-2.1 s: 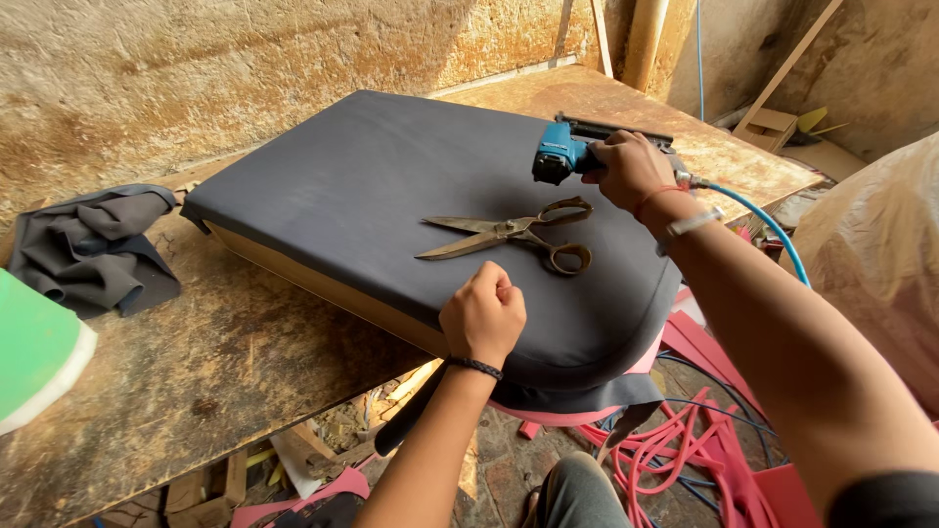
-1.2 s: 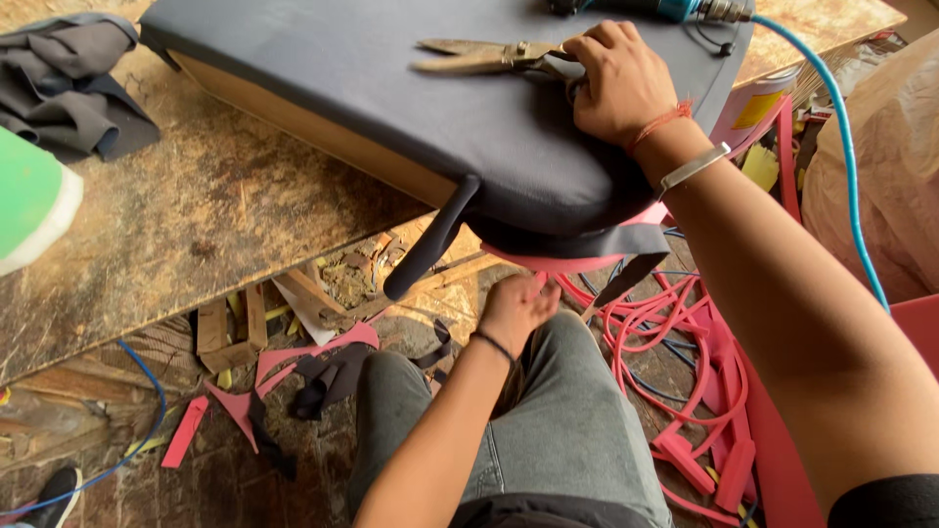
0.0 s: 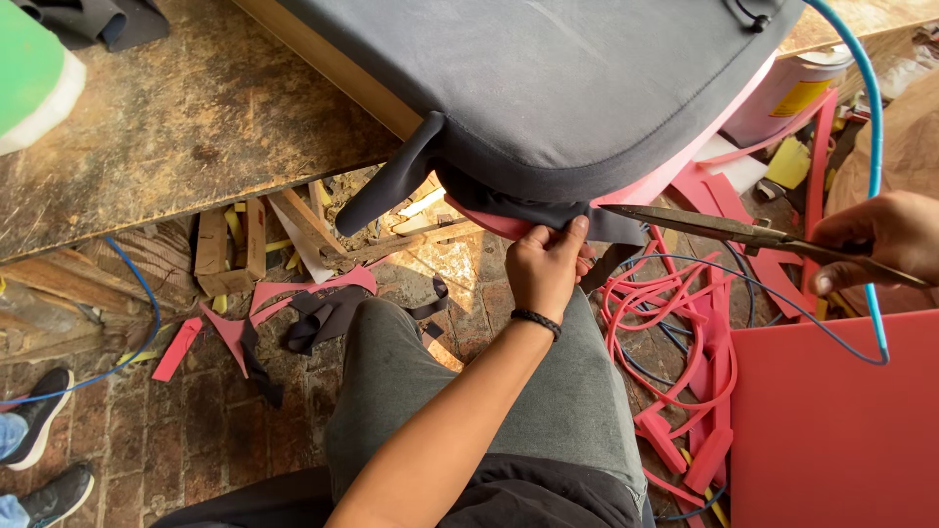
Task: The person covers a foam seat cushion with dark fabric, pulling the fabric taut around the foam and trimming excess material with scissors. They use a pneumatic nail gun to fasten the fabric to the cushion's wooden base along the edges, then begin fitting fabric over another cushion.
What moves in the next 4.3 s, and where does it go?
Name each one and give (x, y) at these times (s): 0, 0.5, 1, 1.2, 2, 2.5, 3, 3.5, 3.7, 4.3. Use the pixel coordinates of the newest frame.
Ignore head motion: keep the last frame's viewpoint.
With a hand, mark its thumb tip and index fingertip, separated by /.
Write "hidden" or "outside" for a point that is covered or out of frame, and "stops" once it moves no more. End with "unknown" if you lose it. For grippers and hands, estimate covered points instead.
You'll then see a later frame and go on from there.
large brass-handled scissors: (756, 236) (733, 217) (727, 222) (716, 225) (698, 234) (706, 242) (688, 244) (666, 248) (674, 246) (676, 262)
strip of excess dark fabric: (565, 220) (556, 221) (553, 222) (552, 222) (539, 224) (536, 224) (533, 225) (532, 223) (529, 222) (522, 224)
left hand: (584, 216)/(585, 239) (585, 229)/(583, 251) (580, 235)/(575, 262) (580, 237)/(572, 264) (569, 247)/(560, 269) (563, 246)/(548, 271) (566, 247)/(547, 271) (568, 253)/(548, 267) (564, 255)/(543, 265) (556, 264)/(537, 274)
right hand: (813, 290)/(825, 266) (784, 261)/(792, 231) (790, 263)/(804, 239) (767, 268)/(774, 248) (745, 275)/(761, 263) (762, 289)/(772, 276) (727, 296)/(753, 284) (700, 301)/(713, 291) (710, 296)/(737, 291) (721, 316)/(741, 308)

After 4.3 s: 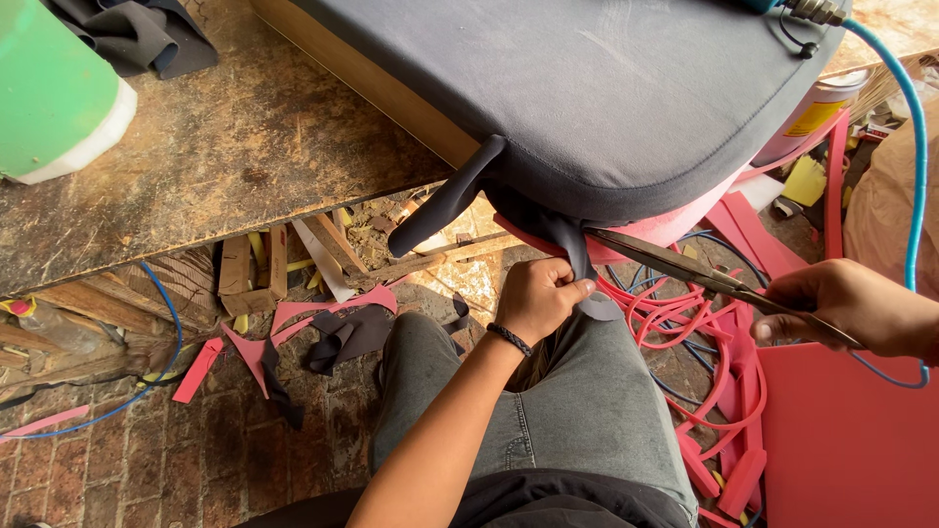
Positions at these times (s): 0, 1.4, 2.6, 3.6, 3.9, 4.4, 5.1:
large brass-handled scissors: (713, 280) (685, 282) (573, 262) (546, 269) (574, 272) (578, 286) (579, 262)
strip of excess dark fabric: (569, 243) (562, 240) (494, 296) (472, 192) stops
left hand: (592, 283)/(572, 293) (583, 280)/(565, 294) (499, 332)/(490, 327) (434, 173)/(421, 179) (438, 163)/(418, 161) (471, 197)/(434, 180) (475, 195)/(440, 179)
right hand: (760, 335)/(779, 327) (707, 329)/(737, 339) (583, 306)/(612, 327) (557, 319)/(564, 330) (596, 320)/(606, 328) (596, 336)/(608, 352) (599, 313)/(635, 323)

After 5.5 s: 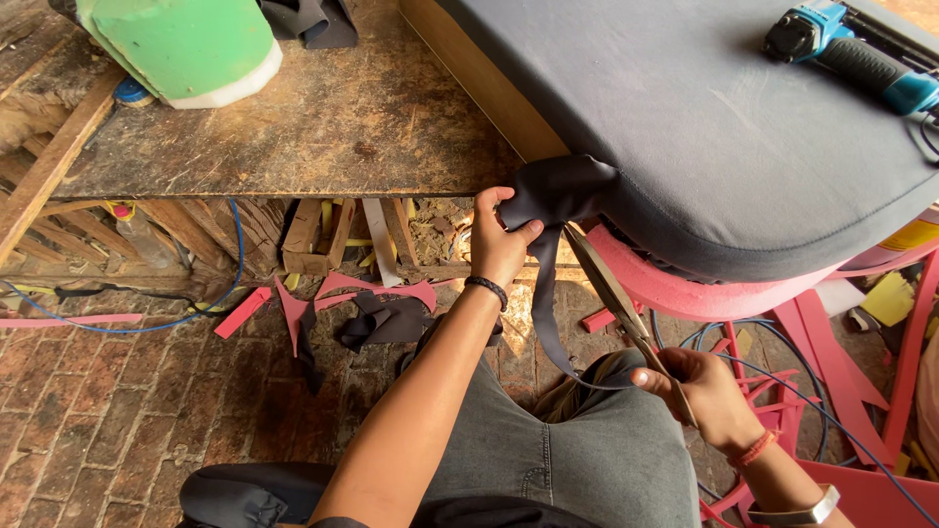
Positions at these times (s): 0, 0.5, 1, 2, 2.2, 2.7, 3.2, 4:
large brass-handled scissors: (627, 318) (579, 316) (545, 267) (645, 52) (630, 40) (736, 67) stops
dark fabric-covered seat cushion: (690, 103) (690, 103) (690, 103) (690, 103) (690, 103) (677, 64) (621, 51) (631, 86)
strip of excess dark fabric: (543, 217) (522, 236) (508, 245) hidden hidden hidden hidden hidden
left hand: (540, 223)/(513, 194) (515, 230)/(517, 210) (499, 258)/(502, 240) (483, 240)/(484, 227) (490, 240)/(492, 230) (491, 88)/(477, 67) outside (313, 115)/(268, 116)
right hand: (637, 375)/(639, 376) (562, 375)/(575, 376) (510, 319)/(521, 326) (634, 92)/(647, 87) (591, 142)/(610, 99) (519, 203)/(529, 131) (531, 225)/(542, 195) (705, 222)/(721, 174)

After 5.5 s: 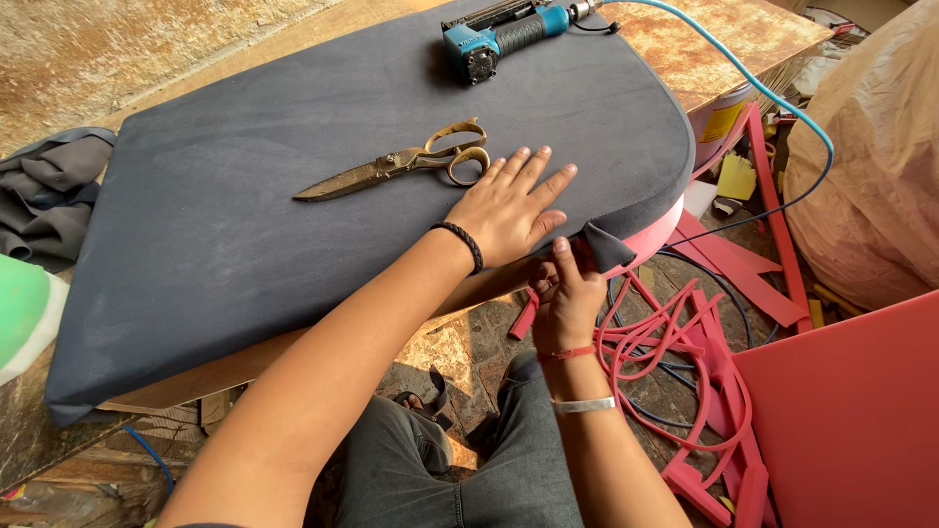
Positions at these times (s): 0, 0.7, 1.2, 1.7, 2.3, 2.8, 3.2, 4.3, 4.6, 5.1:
blue pneumatic nail gun: (502, 32) (502, 32) (502, 32) (502, 32) (547, 70) (631, 309) (603, 308) (641, 361) (640, 361) (613, 319)
left hand: (561, 217)/(572, 162) (577, 226)/(584, 165) (576, 233)/(587, 165) (579, 247)/(591, 171) (592, 250)/(599, 171) (563, 246)/(587, 166) (538, 252)/(579, 168) (582, 235)/(554, 224) (586, 233)/(566, 236) (559, 224)/(538, 239)
right hand: (562, 242)/(566, 236) (594, 238)/(589, 266) (576, 245)/(571, 248) (567, 101)/(554, 71) (547, 102)/(574, 53) (615, 322)/(631, 302) (581, 321)/(587, 303) (600, 365)/(609, 336) (598, 358)/(603, 330) (582, 316)/(586, 291)

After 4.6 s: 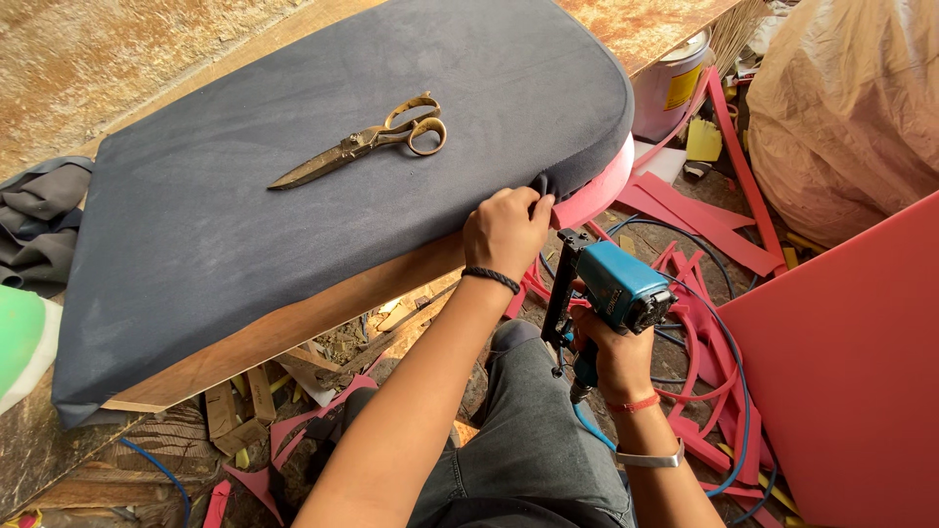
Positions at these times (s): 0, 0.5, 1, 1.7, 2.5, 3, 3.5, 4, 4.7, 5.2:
blue pneumatic nail gun: (607, 298) (579, 262) (564, 244) (563, 262) (562, 261) (559, 254) (564, 259) (557, 264) (547, 262) (562, 276)
left hand: (551, 194)/(534, 201) (526, 191)/(510, 210) (521, 187)/(507, 208) (516, 204)/(505, 220) (514, 200)/(495, 216) (511, 197)/(499, 215) (507, 197)/(498, 214) (497, 177)/(485, 174) (480, 194)/(492, 162) (457, 181)/(481, 160)
right hand: (576, 311)/(578, 284) (556, 272)/(558, 249) (542, 255)/(544, 240) (537, 265)/(535, 271) (535, 260)/(530, 275) (530, 259)/(526, 257) (536, 261)/(532, 268) (532, 273)/(527, 280) (518, 272)/(519, 263) (539, 280)/(535, 265)

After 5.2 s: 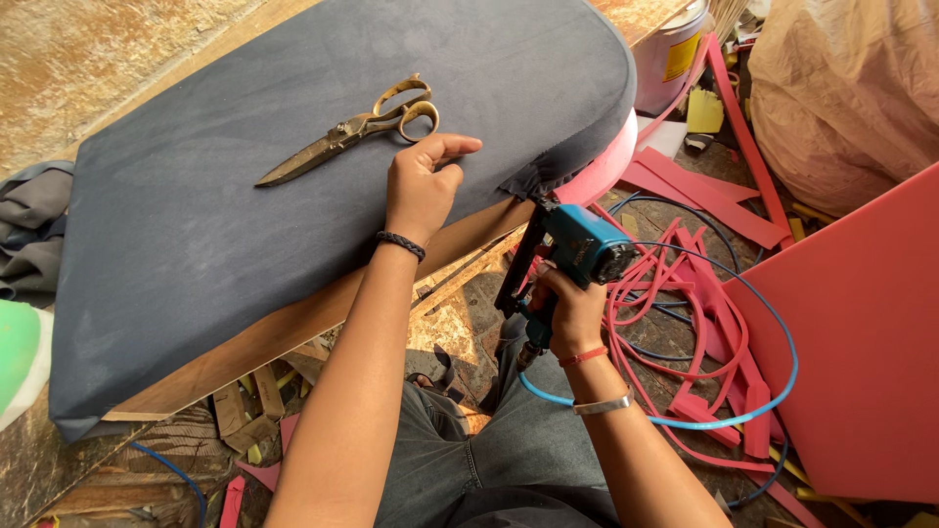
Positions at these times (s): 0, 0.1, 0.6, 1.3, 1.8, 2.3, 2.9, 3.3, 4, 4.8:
blue pneumatic nail gun: (566, 261) (564, 255) (565, 254) (508, 271) (521, 277) (470, 194) (469, 121) (231, 213) (225, 209) (218, 210)
dark fabric-covered seat cushion: (330, 166) (330, 166) (330, 166) (330, 166) (330, 166) (369, 130) (381, 110) (357, 133) stops
green foam ring: (21, 359) (21, 359) (21, 359) (21, 359) (21, 359) (21, 359) (21, 359) (21, 359) (9, 333) (24, 336)
left hand: (453, 167)/(477, 144) (454, 168)/(478, 146) (420, 199)/(421, 155) (438, 250)/(471, 172) (324, 292)/(305, 227) (201, 286)/(162, 276) (205, 319)/(211, 347) (205, 340)/(215, 342) (60, 317)/(35, 328) (14, 323)/(23, 308)
right hand: (542, 266)/(538, 251) (542, 262)/(538, 249) (535, 268)/(538, 246) (487, 296)/(490, 283) (512, 299)/(496, 269) (464, 216)/(437, 191) (456, 118)/(445, 125) (212, 195)/(222, 201) (206, 202)/(215, 206) (201, 206)/(214, 214)

